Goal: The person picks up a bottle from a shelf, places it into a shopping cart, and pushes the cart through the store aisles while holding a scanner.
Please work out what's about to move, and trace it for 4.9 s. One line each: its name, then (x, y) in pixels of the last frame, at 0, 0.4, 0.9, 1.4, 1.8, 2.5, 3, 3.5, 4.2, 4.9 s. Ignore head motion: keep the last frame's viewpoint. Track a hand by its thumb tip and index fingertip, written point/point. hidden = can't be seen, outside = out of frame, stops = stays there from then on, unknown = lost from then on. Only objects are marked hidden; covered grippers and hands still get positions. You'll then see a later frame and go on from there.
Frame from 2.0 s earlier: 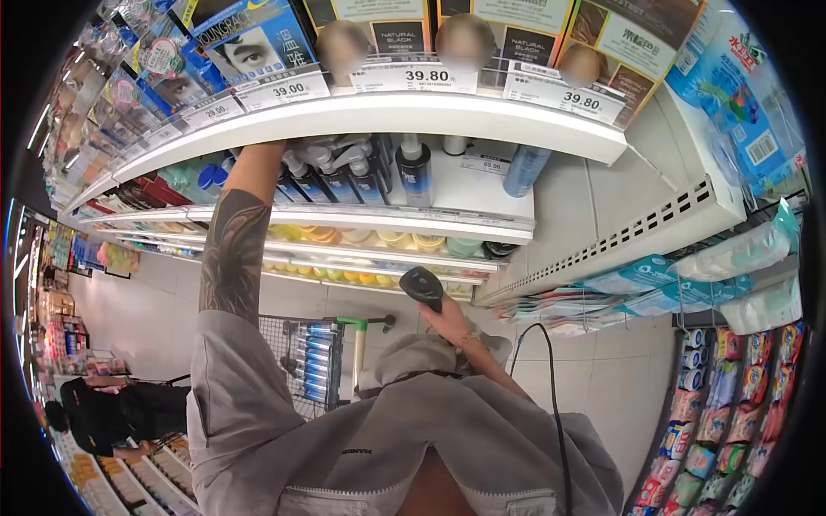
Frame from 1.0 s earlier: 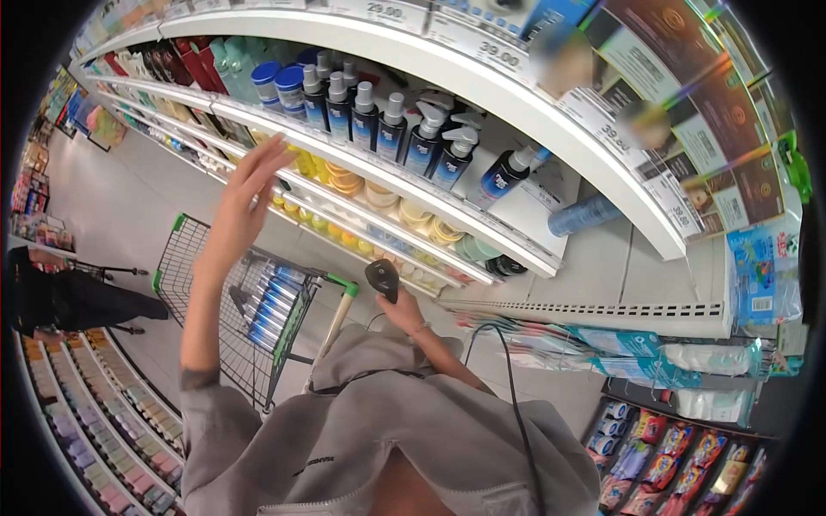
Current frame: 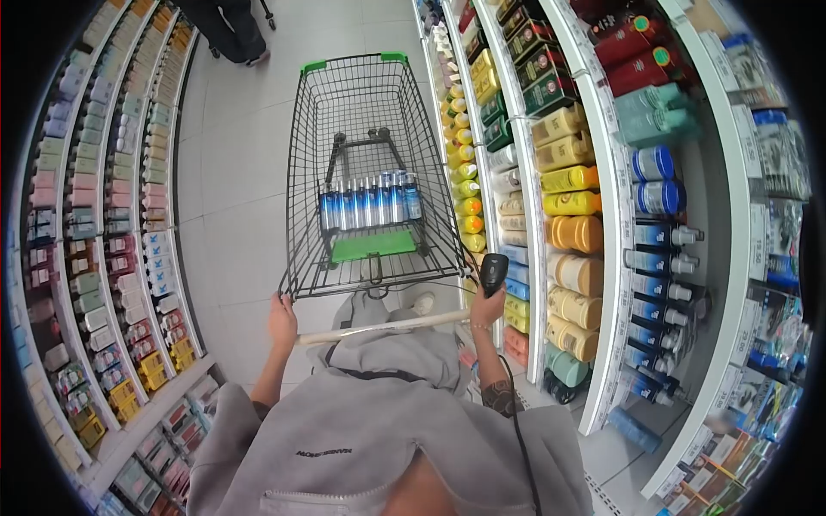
black handheld barcode scanner: (493, 272) (475, 255) (460, 207) (451, 150) (447, 98) (437, 29) outside outside outside outside
wire shopping cart with green trim: (366, 191) (357, 171) (345, 133) (347, 97) (351, 64) (353, 26) outside outside outside outside
left hand: (286, 297)/(281, 294) (267, 271)/(265, 270) (256, 225)/(246, 226) (256, 173)/(246, 175) (259, 119)/(249, 125) (267, 62)/(256, 65) (272, 23)/(263, 30) outside outside outside
right hand: (482, 284)/(498, 280) (465, 264)/(482, 263) (446, 215)/(464, 219) (440, 158)/(458, 163) (436, 103)/(455, 109) (428, 35)/(445, 37) outside outside outside outside

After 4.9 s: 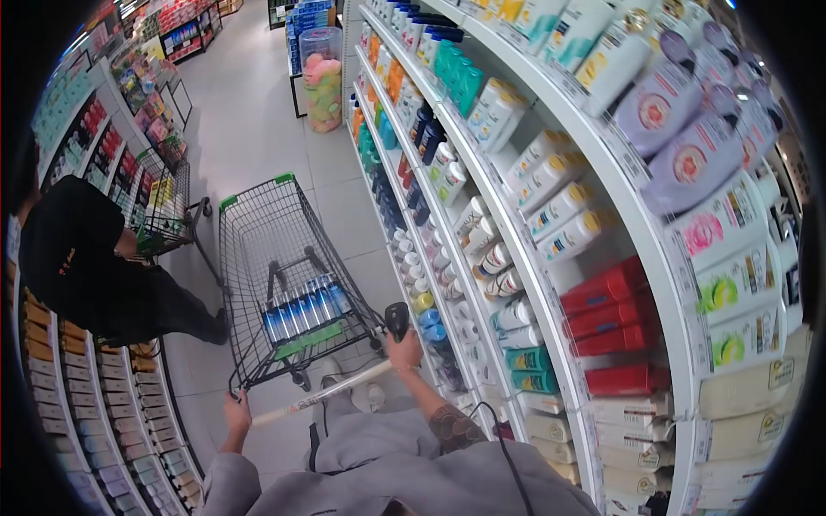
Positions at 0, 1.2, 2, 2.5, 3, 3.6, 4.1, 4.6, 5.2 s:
black handheld barcode scanner: (398, 319) (344, 161) (324, 101) (306, 85) (293, 72) (250, 84) (270, 57) (261, 60) (240, 69)
wire shopping cart with green trim: (294, 284) (266, 198) (260, 157) (251, 139) (246, 122) (232, 108) (219, 101) (219, 101) (210, 92)
left hand: (243, 392)/(234, 397) (216, 245)/(209, 254) (223, 168)/(217, 177) (212, 138)/(206, 145) (207, 116)/(202, 123) (204, 85)/(200, 83) (220, 83)/(220, 88) (212, 83)/(210, 91) (215, 79)/(207, 88)
right hand: (390, 333)/(407, 327) (337, 172)/(354, 169) (322, 106)/(332, 102) (303, 89)/(312, 86) (289, 76)/(297, 72) (247, 85)/(252, 88) (267, 59)/(271, 60) (261, 61)/(264, 62) (242, 68)/(243, 69)

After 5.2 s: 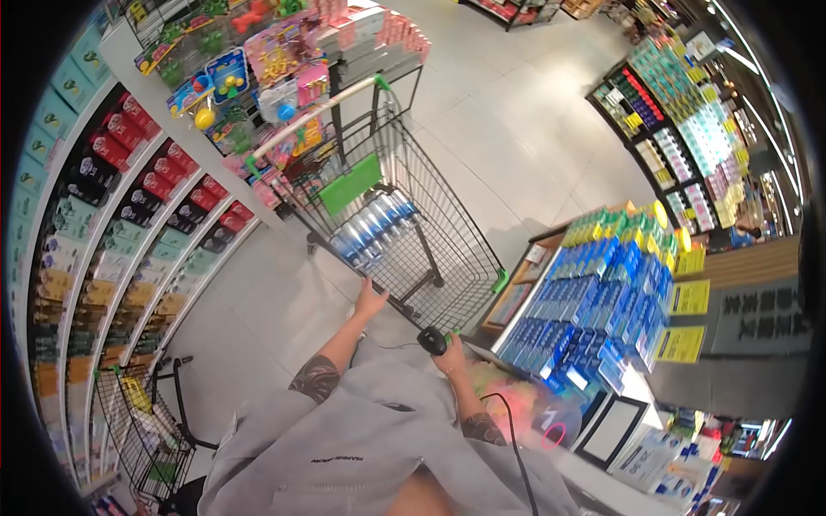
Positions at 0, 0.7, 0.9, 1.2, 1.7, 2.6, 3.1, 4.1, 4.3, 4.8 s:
black handheld barcode scanner: (432, 341) (439, 329) (445, 322) (454, 313) (456, 302) (427, 258) (420, 246) (437, 212) (446, 193) (457, 150)
wire shopping cart with green trim: (391, 232) (420, 215) (424, 213) (441, 212) (451, 204) (462, 187) (472, 196) (484, 216) (490, 215) (512, 194)
left hand: (386, 291)/(366, 276) (405, 291)/(407, 262) (415, 289)/(419, 263) (418, 277)/(427, 256) (425, 258)/(430, 237) (433, 69)/(430, 54) (450, 80)/(459, 72) (518, 100)/(514, 98) (523, 106)/(523, 106) (529, 119)/(527, 121)
right hand: (431, 353)/(437, 345) (439, 337)/(441, 331) (442, 332)/(445, 324) (449, 324)/(452, 316) (448, 311)/(460, 305) (416, 260)/(422, 276) (411, 243)/(418, 255) (431, 200)/(430, 210) (441, 181)/(438, 192) (455, 140)/(451, 140)

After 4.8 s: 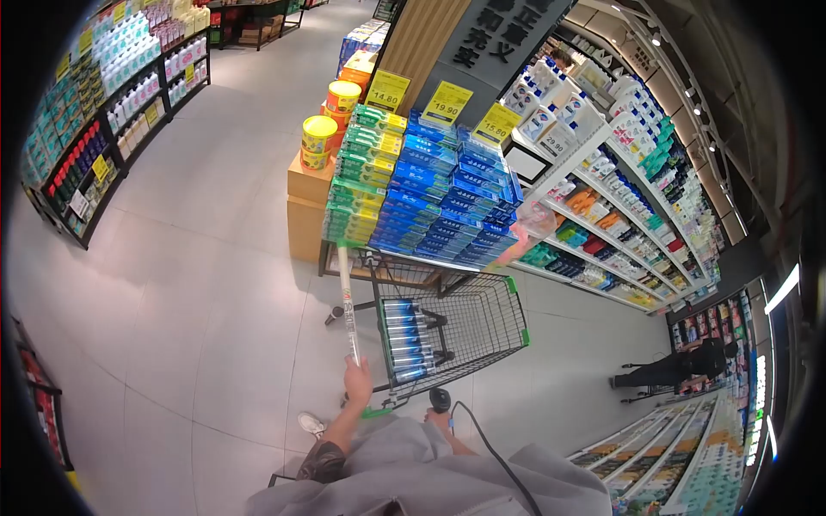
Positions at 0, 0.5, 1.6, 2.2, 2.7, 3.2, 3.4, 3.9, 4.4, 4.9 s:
black handheld barcode scanner: (440, 400) (442, 410) (472, 400) (492, 383) (507, 380) (528, 370) (531, 372) (550, 364) (568, 356) (576, 350)
wire shopping cart with green trim: (432, 329) (443, 325) (503, 308) (511, 304) (523, 292) (537, 280) (539, 282) (554, 283) (570, 287) (582, 293)
left hand: (364, 358)/(353, 358) (392, 367)/(380, 363) (433, 268)/(442, 255) (438, 254)/(438, 249) (460, 252)/(453, 250) (480, 250)/(475, 248) (484, 251)/(479, 250) (504, 253)/(499, 251) (521, 255)/(515, 252) (538, 253)/(533, 250)
right hand: (427, 409)/(429, 412) (428, 408)/(425, 414) (460, 398)/(468, 403) (483, 386)/(490, 390) (498, 381)/(505, 385) (520, 370)/(526, 376) (523, 372)/(530, 378) (544, 363)/(548, 367) (563, 355)/(568, 359) (572, 349)/(576, 352)

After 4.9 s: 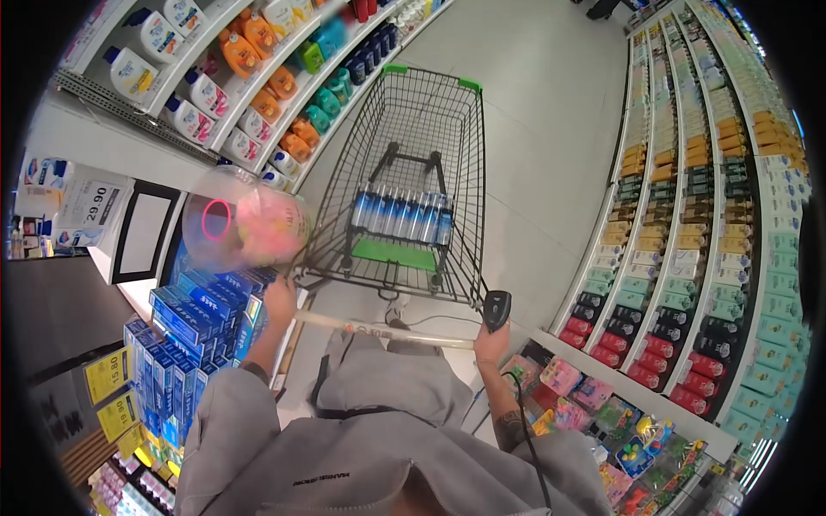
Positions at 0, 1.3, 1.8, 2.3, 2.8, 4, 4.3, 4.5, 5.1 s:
black handheld barcode scanner: (496, 310) (513, 218) (526, 192) (539, 166) (553, 137) (571, 75) (575, 62) (577, 57) (586, 43)
wire shopping cart with green trim: (410, 191) (431, 108) (441, 82) (452, 66) (474, 46) (507, 9) (513, 2) outside outside
left hand: (290, 279)/(284, 281) (312, 162)/(305, 167) (331, 132)/(324, 138) (353, 104)/(347, 112) (379, 74)/(372, 79) (430, 18)/(423, 22) (442, 7)/(436, 9) outside/(444, 2) outside
right hand: (486, 323)/(497, 315) (502, 227)/(510, 226) (516, 199)/(524, 199) (530, 173)/(539, 174) (545, 141)/(553, 143) (566, 78)/(571, 80) (569, 64)/(574, 66) (571, 58)/(576, 60) (581, 44)/(586, 47)

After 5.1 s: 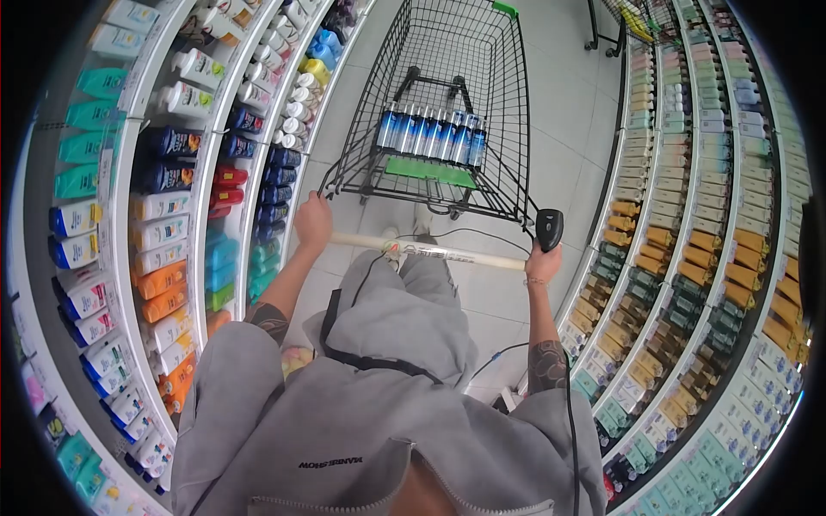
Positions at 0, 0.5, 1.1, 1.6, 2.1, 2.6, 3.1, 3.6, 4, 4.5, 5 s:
black handheld barcode scanner: (549, 228) (569, 173) (580, 106) (586, 58) (589, 22) (592, 3) outside outside outside outside outside
wire shopping cart with green trim: (438, 114) (469, 52) (490, 4) outside outside outside outside outside outside outside outside
left hand: (322, 195)/(318, 200) (348, 129)/(342, 135) (374, 55)/(365, 61) (398, 4)/(390, 11) outside outside outside outside outside outside outside
right hand: (537, 239)/(547, 239) (560, 181)/(568, 183) (574, 113)/(581, 112) (582, 62)/(589, 65) (585, 26)/(591, 28) (588, 6)/(595, 9) outside outside outside outside outside

